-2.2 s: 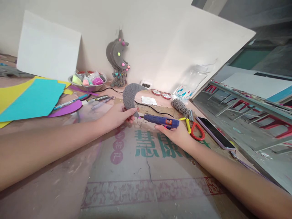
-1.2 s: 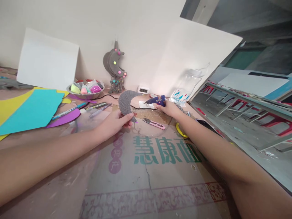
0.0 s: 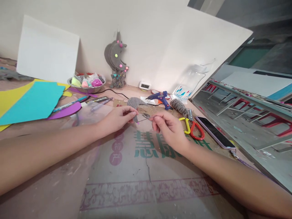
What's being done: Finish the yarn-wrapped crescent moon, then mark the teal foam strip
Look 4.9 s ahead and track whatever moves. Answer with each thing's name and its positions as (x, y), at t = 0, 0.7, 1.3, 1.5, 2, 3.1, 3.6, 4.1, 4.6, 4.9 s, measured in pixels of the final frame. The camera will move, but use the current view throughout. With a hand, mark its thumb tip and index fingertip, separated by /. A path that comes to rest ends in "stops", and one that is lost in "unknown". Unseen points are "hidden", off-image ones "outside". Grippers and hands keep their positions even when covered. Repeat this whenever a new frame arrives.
gray yarn-wrapped crescent moon: (133, 103) (135, 102) (133, 95) (133, 93) (138, 97) (137, 98) stops
left hand: (138, 113)/(138, 116) (140, 123)/(139, 115) (140, 118)/(137, 113) (140, 118)/(136, 113) (140, 124)/(140, 120) (141, 123)/(140, 118) (138, 114)/(139, 118) (141, 122)/(139, 117) stops
right hand: (156, 116)/(151, 120) (161, 108)/(157, 113) (163, 108)/(159, 114) (158, 109)/(155, 111) (146, 123)/(146, 118) (148, 119)/(148, 122) stops

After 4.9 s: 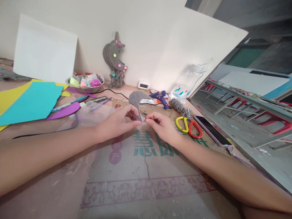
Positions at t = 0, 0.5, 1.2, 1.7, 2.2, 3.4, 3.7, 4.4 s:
gray yarn-wrapped crescent moon: (135, 99) (134, 98) (135, 100) (133, 101) (132, 100) (130, 103) stops
pink thread snips: (144, 115) (144, 115) (144, 115) (144, 115) (149, 117) (152, 119) (151, 118) (155, 113)
left hand: (140, 122)/(137, 117) (141, 121)/(137, 117) (134, 109)/(136, 118) (136, 122)/(138, 114) (132, 116)/(138, 114) (133, 112)/(137, 111) stops
right hand: (146, 119)/(146, 122) (147, 118)/(147, 121) (145, 120)/(145, 123) (148, 117)/(145, 118) (151, 121)/(150, 117) (149, 121)/(146, 114) (149, 121)/(146, 114) (153, 115)/(150, 108)

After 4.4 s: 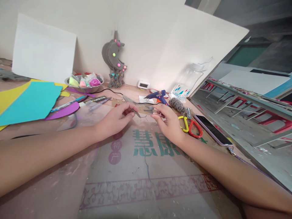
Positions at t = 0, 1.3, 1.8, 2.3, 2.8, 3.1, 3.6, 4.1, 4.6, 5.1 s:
gray yarn-wrapped crescent moon: (130, 102) (137, 94) (146, 105) (144, 98) (124, 104) (123, 97) (126, 100) (125, 99) (123, 97) (121, 95)
blue hot glue gun: (158, 96) (158, 96) (158, 96) (158, 96) (158, 96) (158, 96) (158, 96) (160, 94) (170, 97) (159, 123)
left hand: (134, 113)/(138, 112) (136, 114)/(138, 114) (140, 123)/(144, 101) (142, 122)/(140, 113) (139, 114)/(134, 124) (136, 107)/(131, 121) (138, 112)/(133, 126) (138, 110)/(132, 124) (135, 109)/(130, 122) (133, 108)/(130, 118)
right hand: (153, 114)/(150, 107) (147, 119)/(146, 120) (148, 116)/(146, 117) (145, 122)/(141, 115) (145, 125)/(138, 114) (152, 112)/(151, 107) (162, 104)/(165, 94) (156, 100)/(158, 98) (164, 106)/(164, 108) (155, 131)/(155, 127)

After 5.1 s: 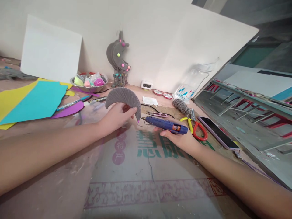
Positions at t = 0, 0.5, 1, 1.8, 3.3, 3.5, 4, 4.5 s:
blue hot glue gun: (168, 125) (165, 125) (163, 126) (163, 126) (166, 125) (165, 125) (165, 124) (173, 99)
right hand: (159, 132)/(159, 128) (157, 130)/(161, 128) (156, 131)/(158, 125) (155, 131)/(162, 130) (157, 130)/(156, 122) (156, 131)/(156, 127) (156, 129)/(155, 121) (167, 103)/(166, 101)

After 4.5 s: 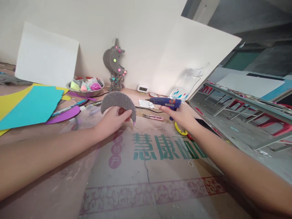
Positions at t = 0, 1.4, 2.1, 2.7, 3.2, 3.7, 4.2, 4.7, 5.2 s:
gray yarn-wrapped crescent moon: (121, 100) (121, 100) (121, 100) (122, 101) (122, 101) (123, 102) (123, 102) (124, 103) (127, 104)
blue hot glue gun: (167, 103) (156, 99) stops
left hand: (132, 110)/(129, 120) (132, 111)/(130, 121) (132, 112)/(130, 122) (133, 113)/(130, 123) (135, 113)/(132, 123) (135, 114)/(133, 124) (136, 114)/(133, 126) (137, 115)/(133, 124) (139, 116)/(134, 126)
right hand: (162, 106)/(161, 104) (135, 126)/(134, 130) (143, 121)/(145, 119) (140, 124)/(140, 126) (141, 124)/(140, 126) (141, 123)/(141, 126) (142, 124)/(139, 126) (141, 122)/(139, 124) (142, 122)/(142, 125)

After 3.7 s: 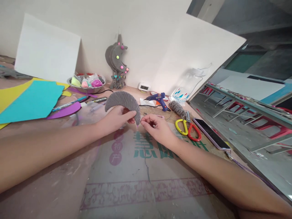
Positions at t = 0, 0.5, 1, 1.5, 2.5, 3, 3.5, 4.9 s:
gray yarn-wrapped crescent moon: (125, 99) (125, 99) (126, 100) (129, 102) (127, 93) (128, 96) (127, 96) (125, 97)
left hand: (137, 112)/(134, 122) (137, 112)/(134, 123) (139, 113)/(134, 122) (141, 114)/(135, 124) (135, 122)/(141, 114) (137, 123)/(142, 114) (137, 122)/(142, 114) (138, 120)/(142, 115)

